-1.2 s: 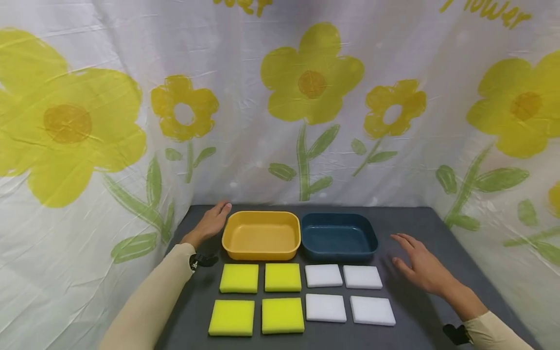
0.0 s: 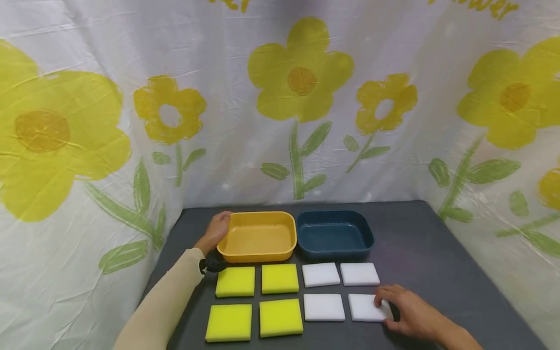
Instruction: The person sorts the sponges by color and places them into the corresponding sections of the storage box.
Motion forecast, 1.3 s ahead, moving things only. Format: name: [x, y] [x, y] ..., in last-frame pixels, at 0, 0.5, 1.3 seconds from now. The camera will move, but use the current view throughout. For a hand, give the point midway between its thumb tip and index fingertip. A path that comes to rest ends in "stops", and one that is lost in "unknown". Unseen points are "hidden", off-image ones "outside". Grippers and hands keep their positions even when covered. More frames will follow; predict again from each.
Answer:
white sponge: [369, 307] [372, 302] [334, 241]
right hand: [372, 314] [375, 308] [338, 246]

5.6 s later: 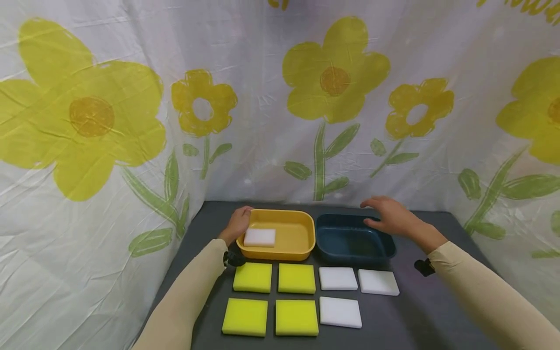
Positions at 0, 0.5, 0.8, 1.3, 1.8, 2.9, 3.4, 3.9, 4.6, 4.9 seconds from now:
white sponge: [378, 282] [378, 282] [378, 282] [378, 282] [378, 282] [382, 281] [405, 271] [413, 249] [371, 227] [351, 225]
right hand: [356, 214] [383, 227] [393, 236] [397, 257] [389, 276] [386, 286] [412, 275] [420, 254] [379, 231] [356, 228]

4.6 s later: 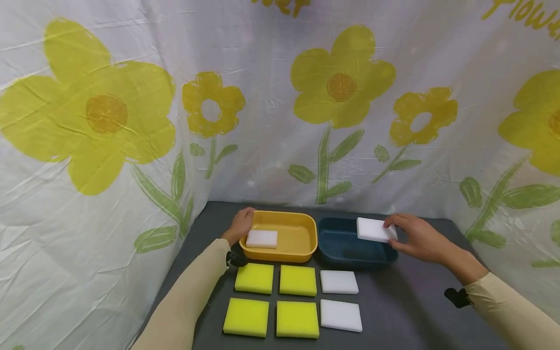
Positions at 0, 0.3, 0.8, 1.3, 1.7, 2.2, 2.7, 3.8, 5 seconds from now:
white sponge: [376, 229] [356, 227] [327, 228] [305, 227] [291, 229] [274, 231] [266, 233] [262, 236] [262, 236]
right hand: [381, 235] [359, 232] [329, 231] [307, 230] [292, 232] [277, 233] [269, 235] [272, 238] [322, 247]

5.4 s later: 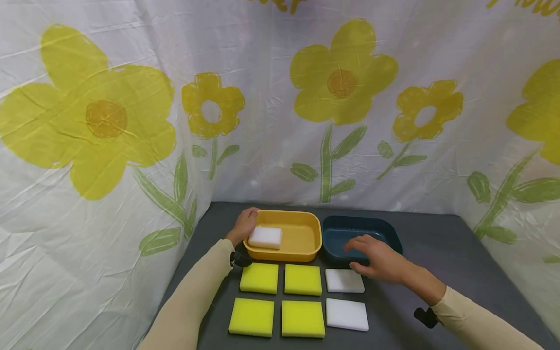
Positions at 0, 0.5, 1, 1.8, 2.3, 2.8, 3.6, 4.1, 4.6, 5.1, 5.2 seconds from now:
white sponge: [347, 314] [347, 314] [347, 314] [347, 314] [348, 314] [352, 300] [344, 254] [332, 240] [319, 231] [304, 232] [302, 233]
right hand: [341, 258] [357, 275] [360, 298] [353, 320] [353, 318] [359, 305] [353, 260] [340, 244] [326, 234] [310, 234] [308, 235]

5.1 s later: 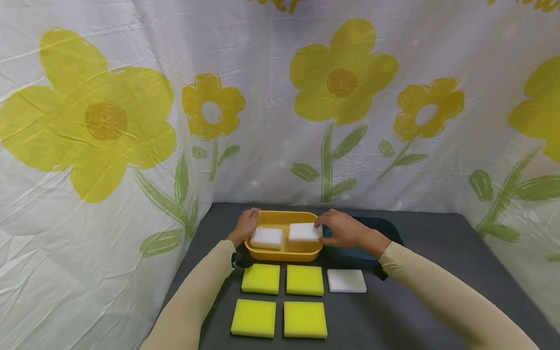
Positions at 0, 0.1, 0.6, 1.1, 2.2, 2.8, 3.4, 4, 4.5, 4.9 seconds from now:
white sponge: [305, 232] [303, 233] [300, 236] [296, 238] stops
right hand: [311, 235] [309, 235] [306, 237] [302, 241] [304, 233] [316, 234] [334, 238] [347, 252] [351, 267] [348, 276]

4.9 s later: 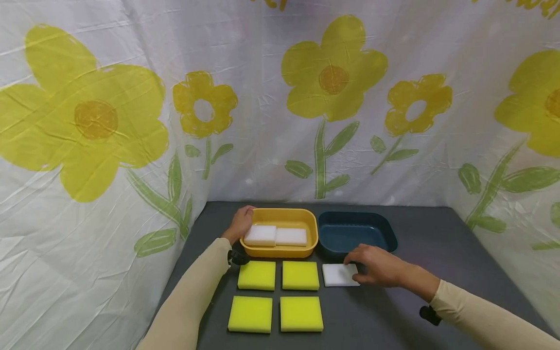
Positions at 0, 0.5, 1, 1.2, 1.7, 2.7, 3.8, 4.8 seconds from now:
white sponge: [341, 275] [341, 275] [341, 275] [341, 275] [343, 274] [332, 235] [295, 229] [291, 232]
right hand: [342, 271] [341, 276] [341, 279] [341, 280] [343, 278] [333, 239] [295, 234] [290, 236]

